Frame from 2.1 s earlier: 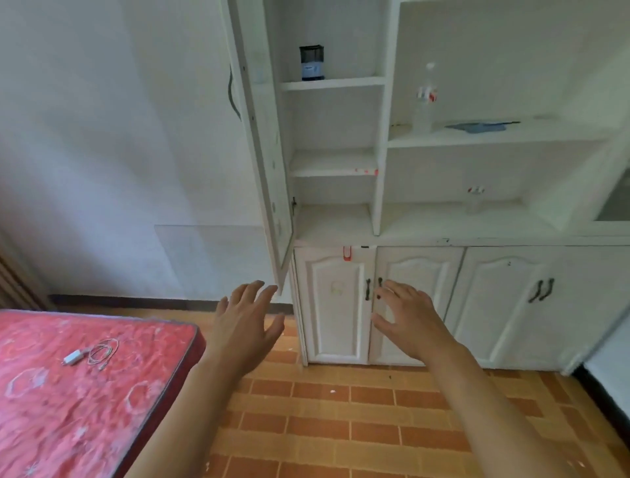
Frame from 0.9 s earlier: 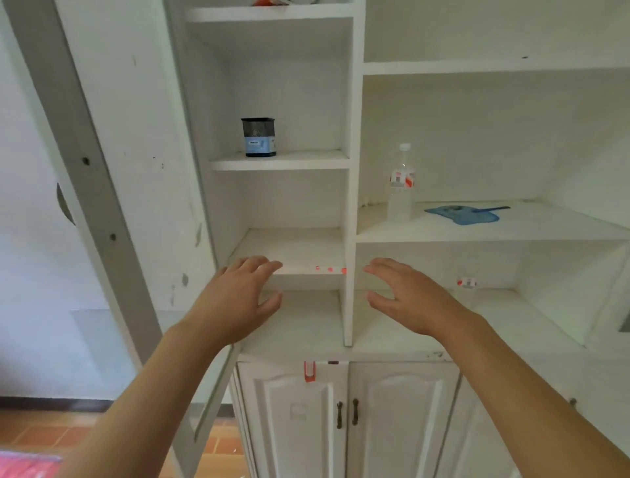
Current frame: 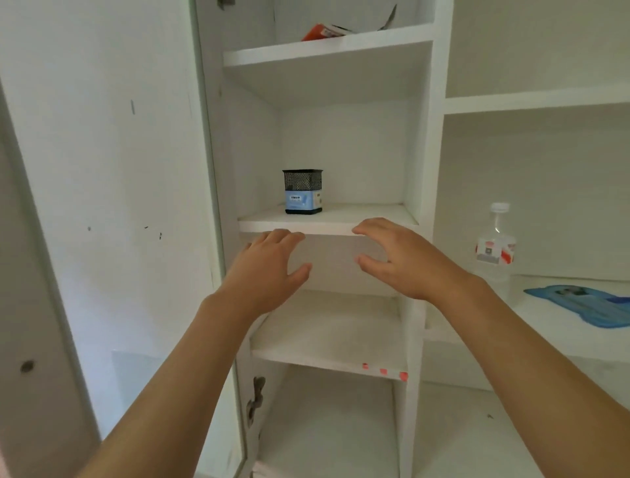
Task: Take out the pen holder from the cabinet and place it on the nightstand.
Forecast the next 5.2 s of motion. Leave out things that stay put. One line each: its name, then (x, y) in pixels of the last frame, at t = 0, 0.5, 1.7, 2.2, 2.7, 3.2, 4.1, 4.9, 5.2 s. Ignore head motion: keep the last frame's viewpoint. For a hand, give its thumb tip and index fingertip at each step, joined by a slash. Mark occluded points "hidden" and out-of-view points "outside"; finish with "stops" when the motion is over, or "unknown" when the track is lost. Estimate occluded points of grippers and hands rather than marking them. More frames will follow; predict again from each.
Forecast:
black mesh pen holder with blue label: (303, 191) (303, 191) (312, 192) (312, 192) (312, 192) (321, 186) (327, 256) outside outside
left hand: (309, 261)/(301, 230) (299, 236)/(295, 215) (295, 234)/(294, 215) (294, 233)/(294, 215) (293, 235)/(294, 215) (296, 239)/(294, 214) (270, 329)/(253, 297) outside unknown
right hand: (358, 254)/(355, 229) (325, 191)/(323, 169) (316, 169)/(320, 170) (308, 168)/(321, 169) (312, 168)/(319, 171) (324, 163)/(330, 165) (347, 237)/(351, 236) outside outside

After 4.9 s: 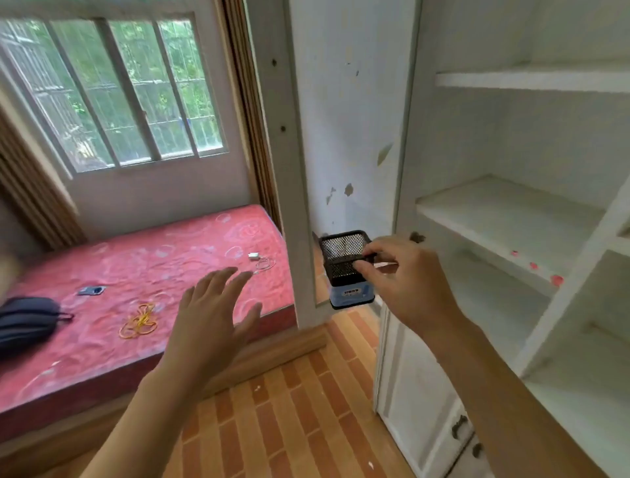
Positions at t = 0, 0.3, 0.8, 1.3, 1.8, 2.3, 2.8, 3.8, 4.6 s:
black mesh pen holder with blue label: (348, 270) (205, 330) outside outside outside outside outside outside outside
left hand: (259, 305)/(251, 276) (102, 387)/(94, 351) outside outside outside outside outside outside outside
right hand: (360, 265)/(362, 255) (217, 324)/(220, 310) outside outside outside outside outside outside outside

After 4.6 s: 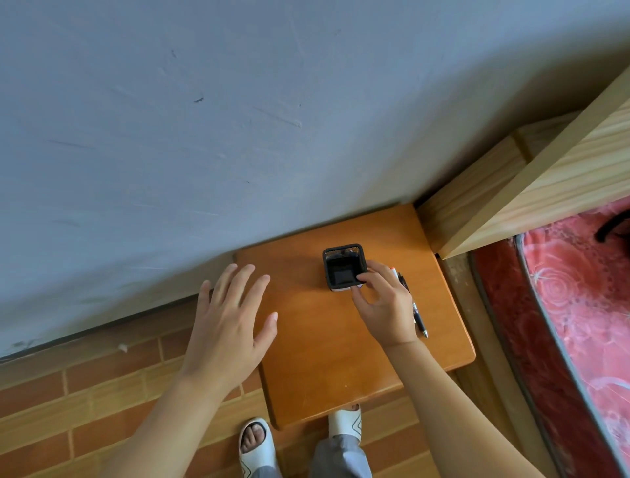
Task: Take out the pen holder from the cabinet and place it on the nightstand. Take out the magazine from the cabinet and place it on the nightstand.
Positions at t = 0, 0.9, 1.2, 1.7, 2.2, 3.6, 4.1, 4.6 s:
black mesh pen holder with blue label: (345, 267) (362, 292) (362, 292) (362, 292) hidden hidden hidden hidden
left hand: (275, 313)/(265, 283) (236, 398)/(215, 337) outside/(58, 451) unknown
right hand: (358, 290)/(360, 281) (382, 361)/(384, 313) (397, 464)/(383, 341) unknown

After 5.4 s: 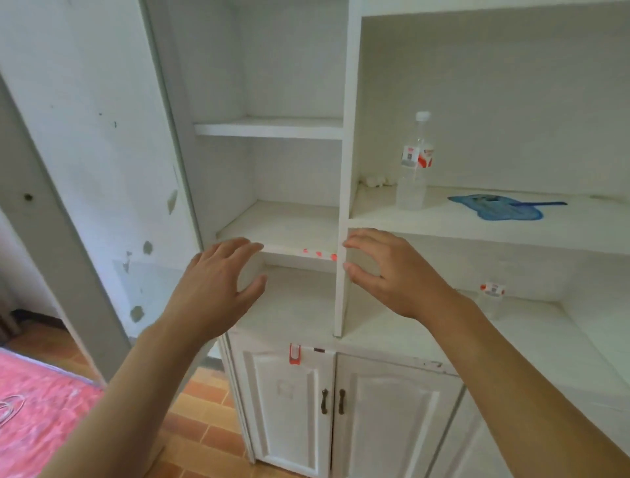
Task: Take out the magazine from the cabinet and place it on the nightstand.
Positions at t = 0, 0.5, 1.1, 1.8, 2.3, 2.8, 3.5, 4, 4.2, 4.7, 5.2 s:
left hand: (264, 273)/(259, 246) (242, 155)/(242, 133) (241, 63)/(238, 36) outside outside outside outside outside outside outside outside
right hand: (347, 262)/(344, 243) (287, 155)/(290, 141) (285, 34)/(284, 15) outside outside outside outside outside outside outside outside

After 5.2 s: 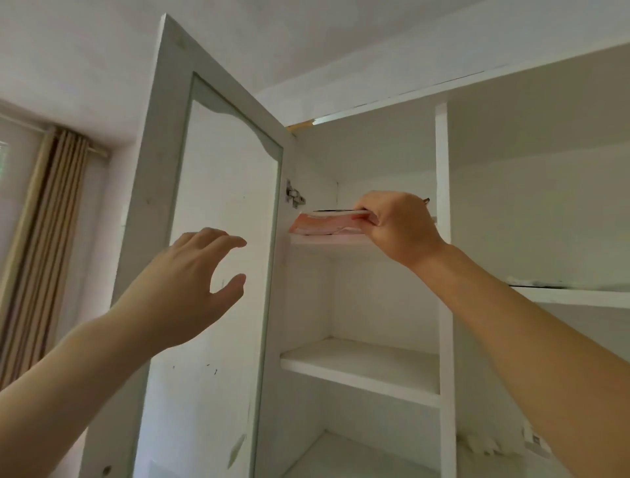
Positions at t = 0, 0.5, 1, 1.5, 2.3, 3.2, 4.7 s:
magazine with orange-red back cover: (335, 224) (265, 348) outside outside hidden hidden hidden
left hand: (245, 275)/(243, 245) (127, 339)/(142, 282) outside outside unknown
right hand: (356, 223)/(360, 221) (288, 300)/(302, 303) outside outside unknown

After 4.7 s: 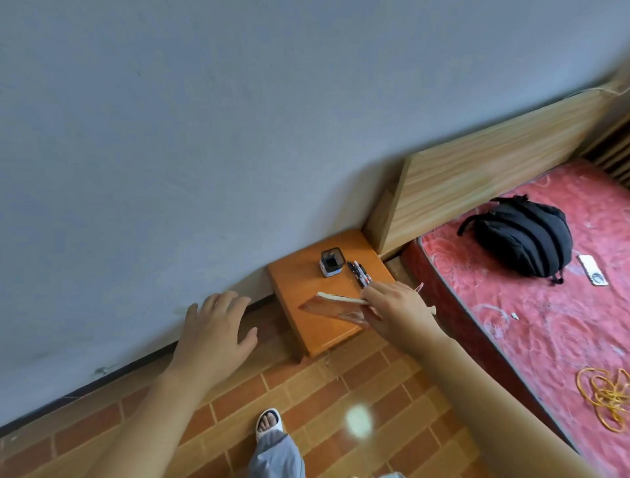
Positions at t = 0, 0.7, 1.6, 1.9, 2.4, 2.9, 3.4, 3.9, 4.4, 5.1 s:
magazine with orange-red back cover: (343, 307) (318, 288) (321, 292) (323, 295) (312, 294) (313, 298) (316, 296) (320, 295) (312, 292) (310, 285)
left hand: (253, 329)/(245, 306) (278, 295)/(272, 279) (304, 295)/(305, 292) (301, 301)/(302, 300) (296, 308)/(298, 307) (291, 311)/(294, 309) (296, 303)/(294, 297) (300, 302)/(296, 303) (291, 278)/(286, 284) (299, 309)/(293, 306)
right hand: (367, 306)/(371, 309) (331, 290)/(331, 288) (334, 293)/(335, 293) (352, 293)/(344, 293) (327, 307)/(312, 280) (337, 295)/(336, 293) (340, 292)/(339, 291) (338, 290)/(340, 294) (329, 272)/(338, 280) (337, 296)/(338, 296)

